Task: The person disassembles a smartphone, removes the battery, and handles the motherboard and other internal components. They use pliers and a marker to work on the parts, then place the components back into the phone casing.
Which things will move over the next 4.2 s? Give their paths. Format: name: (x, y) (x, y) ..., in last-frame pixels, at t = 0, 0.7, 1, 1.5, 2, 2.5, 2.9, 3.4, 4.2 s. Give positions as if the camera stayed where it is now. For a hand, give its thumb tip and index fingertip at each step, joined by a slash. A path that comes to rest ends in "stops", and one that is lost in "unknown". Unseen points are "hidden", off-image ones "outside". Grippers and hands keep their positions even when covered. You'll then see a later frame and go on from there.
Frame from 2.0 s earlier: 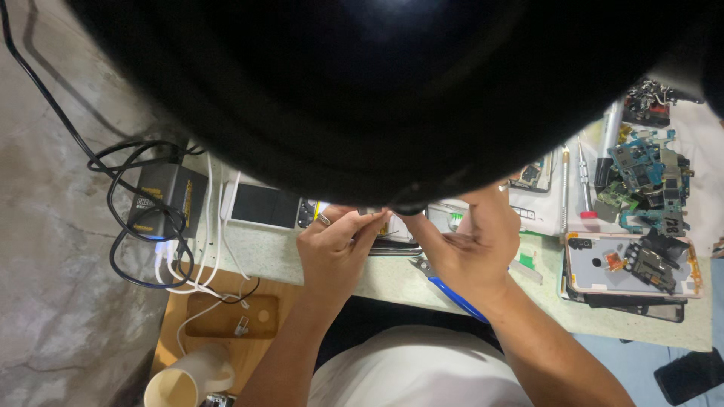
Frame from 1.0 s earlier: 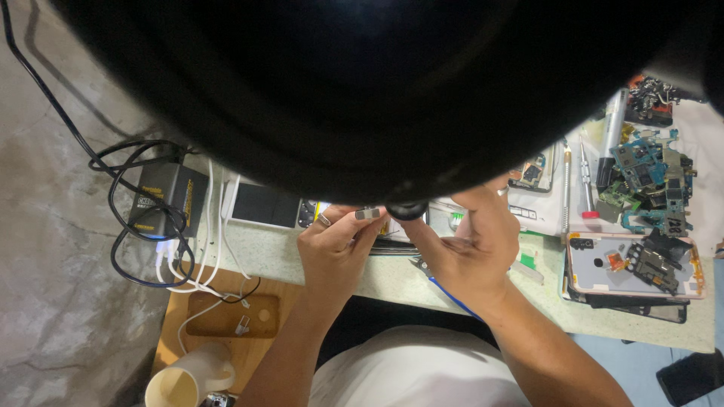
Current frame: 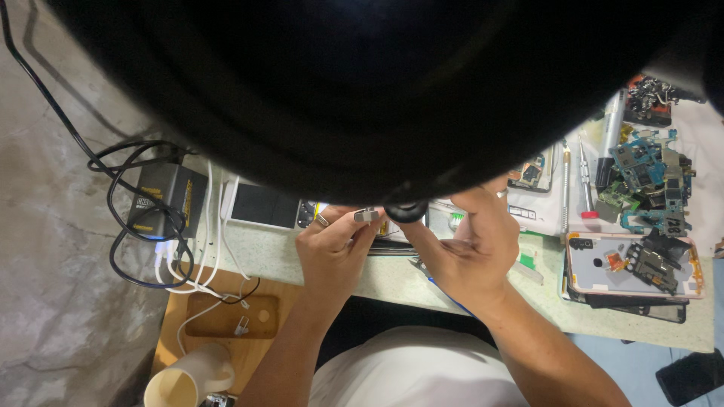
small phone motherboard: (366, 215) (365, 215) (369, 212) (396, 180) (419, 191) (443, 199) (473, 226) (473, 239) (474, 241)
black magnifying loupe: (405, 210) (405, 209) (406, 205) (446, 205) (595, 26) hidden hidden hidden hidden
left hand: (383, 218)/(379, 213) (382, 217)/(378, 213) (384, 215)/(383, 204) (386, 207)/(386, 197) (408, 224)/(408, 211) (431, 229)/(430, 218) (449, 251)/(453, 245) (441, 254)/(440, 221) (450, 248)/(449, 225)
right hand: (399, 214)/(427, 184) (398, 214)/(428, 182) (399, 214)/(425, 189) (449, 233)/(457, 184) (593, 39)/(603, 21) (577, 28)/(601, 7) (533, 211)/(490, 163) (486, 256)/(489, 206) (509, 232)/(494, 222)

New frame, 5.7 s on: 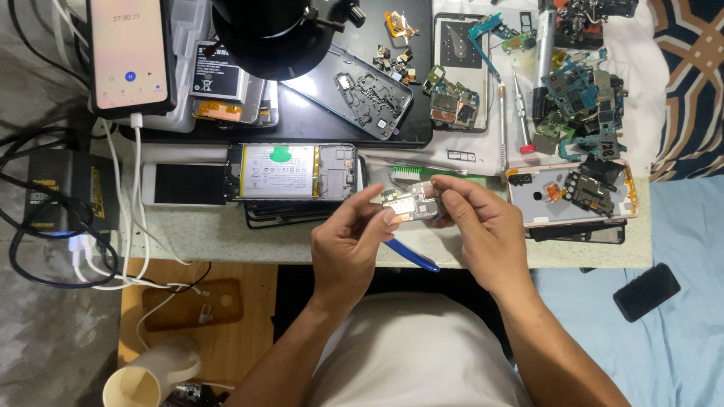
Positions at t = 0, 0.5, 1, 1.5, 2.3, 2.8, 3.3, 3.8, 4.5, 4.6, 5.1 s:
small phone motherboard: (412, 202) (386, 189) (386, 192) (396, 194) (396, 204) (397, 211) (390, 223) (388, 220) (371, 228) stops
gray marker with black cap: (544, 57) (544, 57) (544, 57) (544, 57) (544, 57) (544, 57) (543, 60) (514, 117) (426, 298) (428, 306) (460, 340)
blue-handled cutting pliers: (405, 249) (405, 249) (425, 222) (420, 204) stops
left hand: (388, 212)/(382, 188) (363, 207)/(357, 183) (363, 211)/(356, 188) (386, 221)/(374, 207) (383, 234)/(379, 218) (370, 228)/(375, 212) (373, 237)/(368, 212) (381, 243)/(371, 215) (405, 320)/(394, 293) (408, 326)/(391, 304) (436, 370)/(388, 352)
right hand: (449, 195)/(436, 177) (406, 259)/(414, 242) (414, 246)/(424, 238) (400, 234)/(437, 171) (396, 236)/(415, 178) (415, 231)/(430, 172) (540, 37)/(567, 32) (597, 22)/(604, 24) (436, 304)/(436, 283) (429, 313)/(427, 293) (467, 337)/(462, 329)

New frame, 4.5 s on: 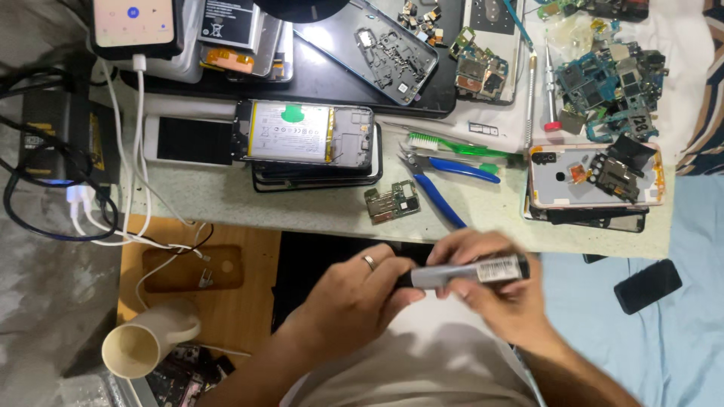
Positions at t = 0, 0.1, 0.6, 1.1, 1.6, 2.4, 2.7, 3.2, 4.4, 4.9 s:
gray marker with black cap: (466, 272) (464, 281) (504, 317) (474, 232) (437, 230) (441, 229) (446, 237) (483, 227) hidden hidden
left hand: (420, 297)/(410, 269) (423, 304)/(405, 280) (450, 349)/(400, 328) (357, 229)/(366, 216) (365, 232)/(379, 211) (365, 231)/(379, 213) (365, 231)/(379, 214) (369, 229)/(381, 205) (384, 228)/(368, 189) (391, 230)/(385, 187)
right hand: (452, 282)/(454, 261) (443, 291)/(441, 271) (481, 318)/(475, 310) (454, 231)/(453, 216) (411, 220)/(416, 204) (416, 220)/(419, 203) (417, 224)/(420, 211) (466, 217)/(462, 215) unknown

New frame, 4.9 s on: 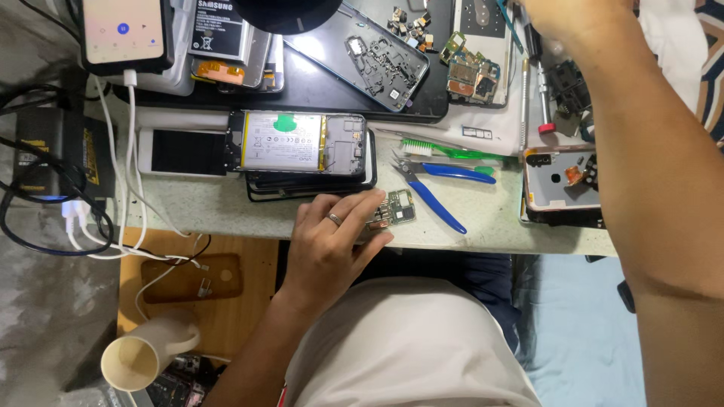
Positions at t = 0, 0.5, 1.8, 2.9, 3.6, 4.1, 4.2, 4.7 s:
small phone motherboard: (393, 209) (396, 205) (426, 197) (655, 94) (624, 69) (627, 74) (623, 72) (616, 64)
left hand: (388, 237)/(380, 194) (387, 230)/(387, 195) (426, 229)/(412, 195) (426, 221)/(417, 204) (419, 219)/(411, 214) stops

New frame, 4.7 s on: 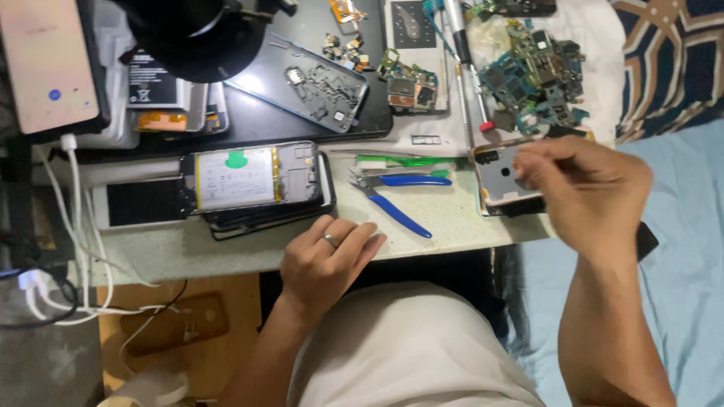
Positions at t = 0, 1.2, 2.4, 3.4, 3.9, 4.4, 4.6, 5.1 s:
pink-edged phone back cover with loose parts: (506, 174) (506, 174) (537, 165) (527, 168) stops
left hand: (377, 234)/(368, 228) (375, 234)/(366, 226) (527, 258)/(479, 177) (478, 285)/(449, 221) (233, 256)/(215, 255) (223, 244)/(162, 200) (222, 243)/(169, 201) (193, 246)/(150, 203)
right hand: (538, 149)/(537, 151) (628, 103)/(644, 91) (586, 171)/(590, 165) (605, 173)/(607, 169) (378, 258)/(378, 233) (329, 216)/(324, 175) (324, 212)/(317, 177) (323, 217)/(319, 183)

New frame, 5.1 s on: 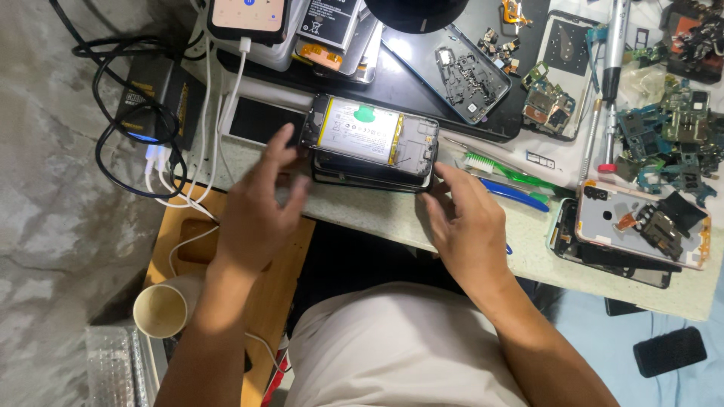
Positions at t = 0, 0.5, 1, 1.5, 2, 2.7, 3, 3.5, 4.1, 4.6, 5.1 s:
white iPhone: (260, 121) (260, 125) (260, 150) (288, 212) (434, 251) (471, 260) (472, 258) (475, 240) (489, 219) (498, 220) (501, 219)
left hand: (302, 180)/(287, 127) (282, 149)/(267, 119) (289, 190)/(265, 152) (280, 241)/(295, 212) (435, 271)/(450, 246) (489, 304)/(480, 221) (486, 303)/(482, 229) (453, 232)/(472, 208) (458, 206)/(493, 197) (475, 215)/(502, 199) (484, 224)/(501, 201)
right hand: (424, 197)/(437, 164) (420, 202)/(437, 170) (419, 204)/(436, 172) (420, 208)/(436, 175) (462, 292)/(462, 233) (481, 293)/(491, 228) (469, 286)/(490, 230) (520, 219)/(510, 186) (520, 194)/(491, 187) stops

